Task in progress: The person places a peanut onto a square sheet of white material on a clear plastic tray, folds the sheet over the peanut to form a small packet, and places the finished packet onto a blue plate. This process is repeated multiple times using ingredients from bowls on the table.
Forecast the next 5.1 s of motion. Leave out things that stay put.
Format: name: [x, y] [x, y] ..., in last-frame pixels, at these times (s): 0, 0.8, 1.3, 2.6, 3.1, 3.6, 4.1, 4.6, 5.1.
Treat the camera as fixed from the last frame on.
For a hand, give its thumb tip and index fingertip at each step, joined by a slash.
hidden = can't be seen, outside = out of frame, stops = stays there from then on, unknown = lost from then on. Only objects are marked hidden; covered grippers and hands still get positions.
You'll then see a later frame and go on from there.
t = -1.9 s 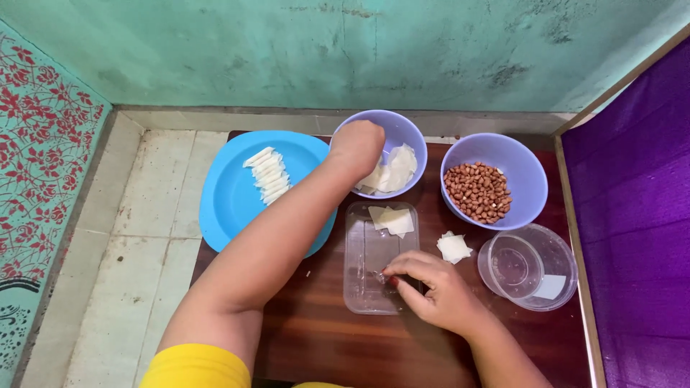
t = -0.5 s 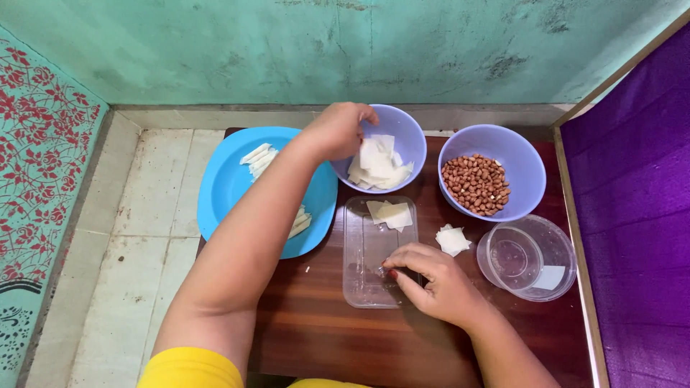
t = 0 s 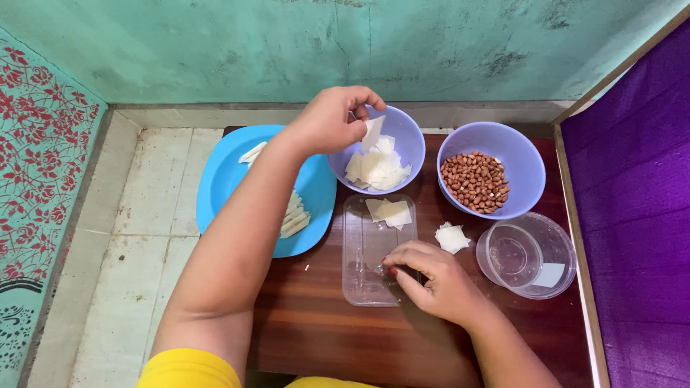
white square wrapper sheet: [372, 133] [382, 264] [381, 261] [379, 280] [379, 280] [379, 280] [370, 268] [372, 274] [375, 273]
white square wrapper sheet: hidden hidden [384, 151] [385, 251] [411, 244] [369, 233] [363, 230] stops
left hand: [355, 128]/[380, 113] [362, 176]/[361, 163] [371, 151]/[370, 146] [375, 268]/[363, 244] [375, 266]/[379, 243] [349, 241]/[359, 228] [366, 292]/[367, 271] [356, 303]/[362, 279] [368, 299]/[367, 283]
right hand: [398, 275]/[388, 264] [406, 250]/[400, 247] [387, 279]/[384, 261] [409, 259]/[409, 251] [416, 249]/[410, 233] [406, 266]/[387, 235] [411, 279]/[385, 264] [408, 295]/[386, 268] [517, 193]/[507, 173]

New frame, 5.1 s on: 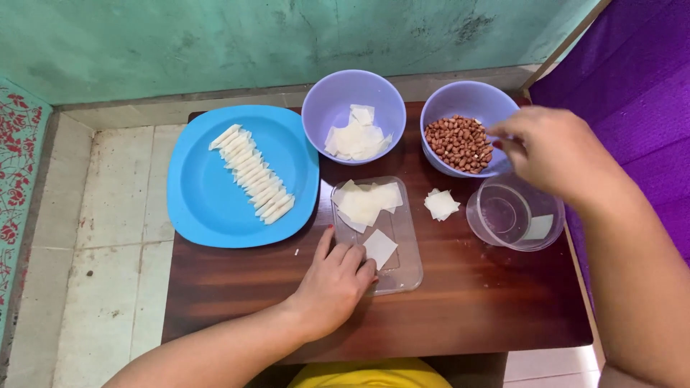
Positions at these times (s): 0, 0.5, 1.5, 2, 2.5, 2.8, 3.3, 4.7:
left hand: [373, 277]/[370, 261] [373, 273]/[374, 257] [379, 272]/[370, 264] [380, 273]/[378, 258] [380, 272]/[376, 263] [380, 267]/[377, 262] [376, 259]/[374, 256] [374, 263]/[375, 258]
right hand: [509, 147]/[496, 129] [463, 134]/[449, 126] [445, 210]/[439, 199] [388, 265]/[399, 264] [388, 265]/[390, 264] [388, 267]/[391, 265] [391, 272]/[397, 271] [389, 263]/[396, 266]

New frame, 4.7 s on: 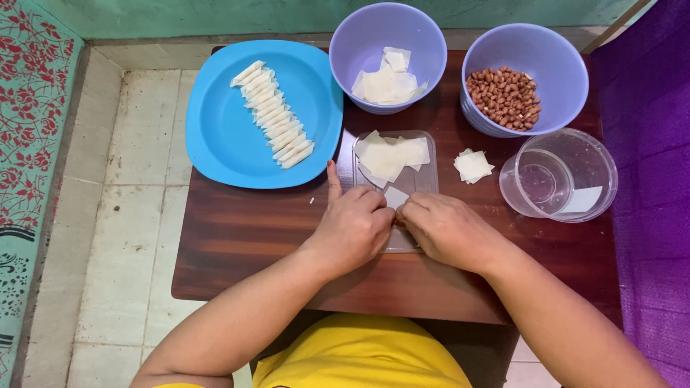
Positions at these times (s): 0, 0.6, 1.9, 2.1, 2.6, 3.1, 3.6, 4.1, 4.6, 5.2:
right hand: [404, 218]/[411, 222] [404, 217]/[411, 218] [407, 219]/[409, 218] [409, 223]/[410, 225] [402, 225]/[415, 224] [400, 224]/[411, 223] [401, 219]/[410, 220] [403, 222]/[406, 219] [402, 221]/[405, 216] [398, 230]/[405, 216]

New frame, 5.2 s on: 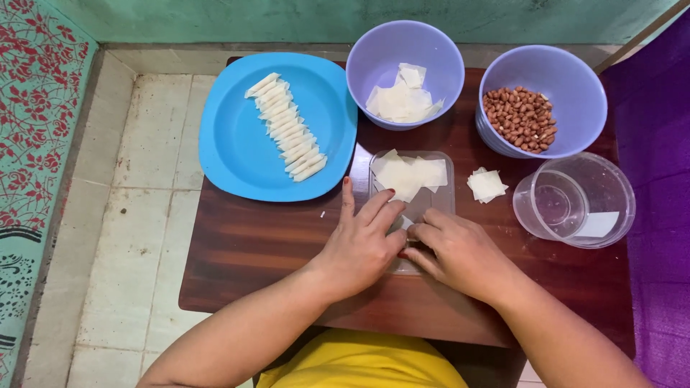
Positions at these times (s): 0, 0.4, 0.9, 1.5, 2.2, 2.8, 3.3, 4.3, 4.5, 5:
white square wrapper sheet: [406, 225] [407, 229] [404, 230] [403, 229] [402, 229] [402, 233] [402, 234] [425, 222] [423, 200] [415, 186]
left hand: [400, 235]/[398, 232] [399, 236]/[398, 235] [399, 237]/[398, 236] [398, 234]/[397, 232] [399, 233]/[397, 230] [400, 235]/[398, 228] [400, 236]/[400, 225] [412, 220]/[418, 223] [410, 207]/[417, 203] [421, 202]/[420, 179]
right hand: [409, 252]/[416, 237] [412, 245]/[417, 241] [415, 244]/[415, 240] [415, 244]/[414, 239] [412, 244]/[418, 238] [412, 240]/[419, 238] [413, 238]/[413, 233] [440, 220]/[430, 215] [432, 203]/[423, 200] [429, 189]/[418, 191]

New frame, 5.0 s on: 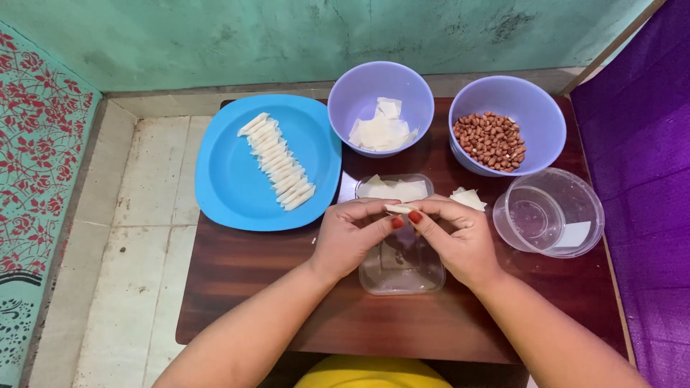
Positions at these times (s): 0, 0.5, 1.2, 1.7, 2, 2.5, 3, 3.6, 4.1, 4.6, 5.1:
white square wrapper sheet: [399, 209] [394, 206] [389, 206] [388, 213] [390, 214] [392, 213] [396, 216] [398, 223] [396, 220] [393, 213] [392, 210]
left hand: [405, 223]/[403, 202] [401, 216]/[402, 201] [390, 208]/[392, 199] [384, 214]/[386, 202] [386, 218]/[389, 207] [384, 215]/[385, 201] [388, 221]/[392, 196] [395, 224]/[394, 193] [394, 221]/[390, 191] [392, 212]/[389, 183] [392, 212]/[388, 179]
right hand: [411, 211]/[402, 213] [401, 213]/[395, 208] [398, 222]/[393, 202] [540, 177]/[539, 186] [525, 182]/[532, 206] [529, 181]/[528, 191] [478, 245]/[466, 229] [435, 243]/[422, 244] [437, 223]/[417, 219] [423, 217]/[417, 207] [431, 213]/[426, 203]

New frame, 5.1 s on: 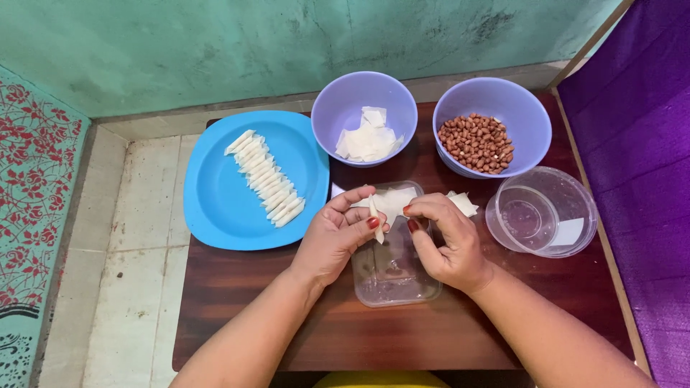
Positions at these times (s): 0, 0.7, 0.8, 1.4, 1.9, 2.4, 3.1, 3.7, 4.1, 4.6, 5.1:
white square wrapper sheet: [376, 219] [371, 221] [372, 222] [383, 216] [382, 224] [385, 228] [394, 231] [384, 229] [378, 231] [380, 234] [390, 230]
left hand: [375, 221]/[371, 187] [377, 228]/[374, 193] [378, 229]/[375, 192] [375, 228]/[375, 198] [375, 227]/[384, 204] [376, 226]/[389, 206] [384, 229]/[402, 208] [387, 249]/[376, 189] [384, 240]/[380, 199] [370, 226]/[380, 200] [378, 233]/[379, 200]
right hand: [413, 220]/[407, 210] [411, 223]/[404, 213] [410, 223]/[403, 214] [405, 216]/[407, 207] [381, 241]/[385, 219] [380, 239]/[383, 223] [386, 237]/[387, 238] [391, 234]/[387, 226] [390, 236]/[383, 230] [392, 236]/[383, 230] [392, 239]/[383, 218]

